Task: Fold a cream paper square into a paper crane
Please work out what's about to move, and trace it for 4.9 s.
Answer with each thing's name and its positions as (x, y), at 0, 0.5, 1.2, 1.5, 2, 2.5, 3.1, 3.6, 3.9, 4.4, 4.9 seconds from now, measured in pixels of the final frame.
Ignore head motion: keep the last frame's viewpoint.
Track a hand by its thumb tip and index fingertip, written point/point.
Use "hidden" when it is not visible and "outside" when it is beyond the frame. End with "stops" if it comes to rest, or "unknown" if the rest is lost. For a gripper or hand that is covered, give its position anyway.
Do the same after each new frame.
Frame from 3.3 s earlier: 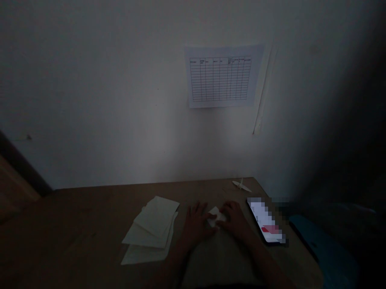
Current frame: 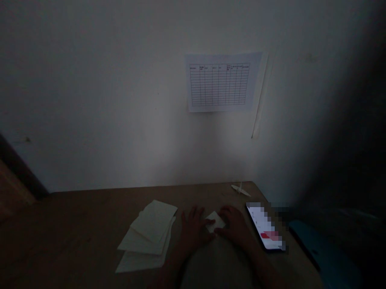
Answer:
left hand: (215, 237)/(212, 221) (214, 238)/(213, 221) (212, 233)/(213, 222) (213, 232)/(213, 222) (212, 230)/(212, 222) (214, 237)/(212, 222) (214, 238)/(211, 221) (213, 234)/(207, 215) (209, 234)/(206, 217) (206, 230)/(206, 223) (204, 225)/(206, 221)
right hand: (218, 231)/(218, 214) (222, 216)/(219, 214) (222, 217)/(219, 216) (220, 226)/(219, 215) (219, 228)/(218, 215) (219, 228)/(218, 215) (223, 216)/(218, 216) (220, 225)/(216, 219) (218, 225)/(215, 221) (222, 226)/(214, 220) (218, 230)/(214, 223)

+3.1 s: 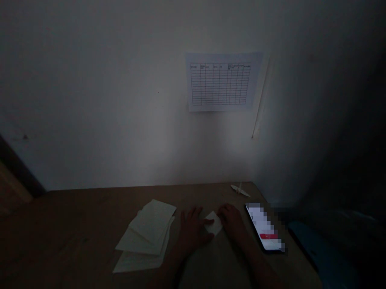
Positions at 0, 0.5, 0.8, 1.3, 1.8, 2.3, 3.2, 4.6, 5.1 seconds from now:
left hand: (213, 239)/(210, 222) (213, 234)/(206, 216) (208, 234)/(205, 218) (205, 231)/(205, 223) (203, 226)/(205, 222) (203, 228)/(206, 224) (206, 227)/(210, 226) (205, 221)/(206, 221) (205, 222)/(207, 219)
right hand: (222, 217)/(218, 216) (219, 226)/(215, 220) (217, 225)/(214, 221) (221, 227)/(213, 221) (217, 231)/(213, 224) (219, 230)/(213, 222) stops

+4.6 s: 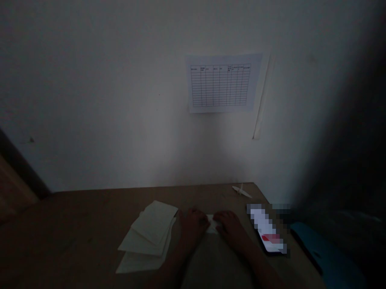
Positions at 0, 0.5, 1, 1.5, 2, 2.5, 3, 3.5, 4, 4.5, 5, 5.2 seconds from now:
left hand: (207, 222)/(207, 222) (206, 223)/(208, 220) (208, 225)/(210, 225) (208, 225)/(211, 226) (212, 227)/(210, 225) (207, 223)/(208, 222) (203, 223)/(208, 221) (208, 227)/(209, 220) (204, 222)/(207, 222) (208, 226)/(208, 215) (216, 236)/(208, 215) (217, 238)/(208, 214)
right hand: (219, 228)/(213, 221) (220, 229)/(213, 222) (220, 227)/(215, 225) (220, 231)/(214, 223) (215, 230)/(214, 223) (220, 233)/(214, 225) (226, 238)/(213, 222) (227, 234)/(213, 223) (221, 227)/(214, 224) stops

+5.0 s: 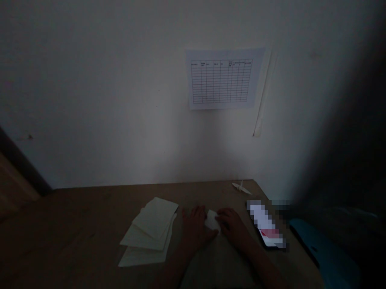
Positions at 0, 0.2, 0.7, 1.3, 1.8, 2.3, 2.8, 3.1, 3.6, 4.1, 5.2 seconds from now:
left hand: (216, 231)/(208, 212) (217, 233)/(209, 210) (207, 222)/(208, 214) (205, 219)/(207, 216) (210, 231)/(207, 219) (213, 240)/(208, 218) (204, 219)/(207, 215) (204, 219)/(207, 215) (206, 222)/(209, 219) (213, 235)/(208, 220) (211, 229)/(210, 213)
right hand: (221, 223)/(215, 220) (221, 223)/(215, 219) (221, 223)/(215, 218) (220, 218)/(216, 217) (220, 230)/(217, 218) (221, 238)/(217, 218) (221, 218)/(219, 218) (220, 216)/(219, 216) (221, 225)/(219, 218) (219, 234)/(217, 217) (222, 224)/(217, 215)

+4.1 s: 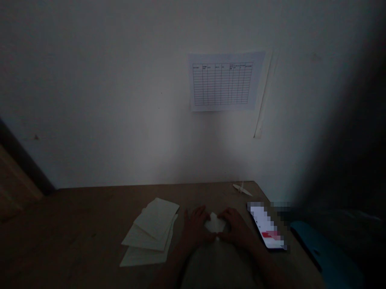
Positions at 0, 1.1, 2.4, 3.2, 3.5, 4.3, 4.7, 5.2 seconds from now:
small folded cream paper: (215, 226) (215, 225) (216, 224) (222, 213) (219, 212) (214, 220) stops
left hand: (214, 236)/(209, 221) (212, 230)/(211, 214) (211, 228)/(210, 214) (211, 227)/(208, 211) (213, 226)/(214, 216) (212, 224)/(214, 215) (210, 225)/(212, 215) (208, 225)/(210, 216)
right hand: (220, 236)/(218, 218) (223, 226)/(217, 216) (222, 220)/(222, 217) (224, 219)/(222, 221) (226, 218)/(220, 213) (223, 221)/(218, 218) stops

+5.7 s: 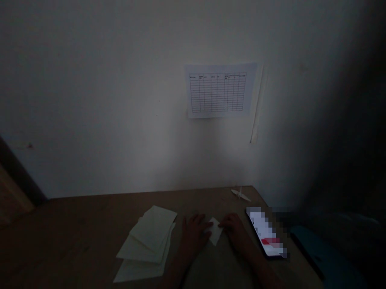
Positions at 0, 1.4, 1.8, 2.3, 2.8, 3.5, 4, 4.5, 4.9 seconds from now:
left hand: (209, 234)/(213, 224) (212, 240)/(212, 227) (212, 242)/(211, 228) (213, 240)/(211, 228) (217, 244)/(212, 229) stops

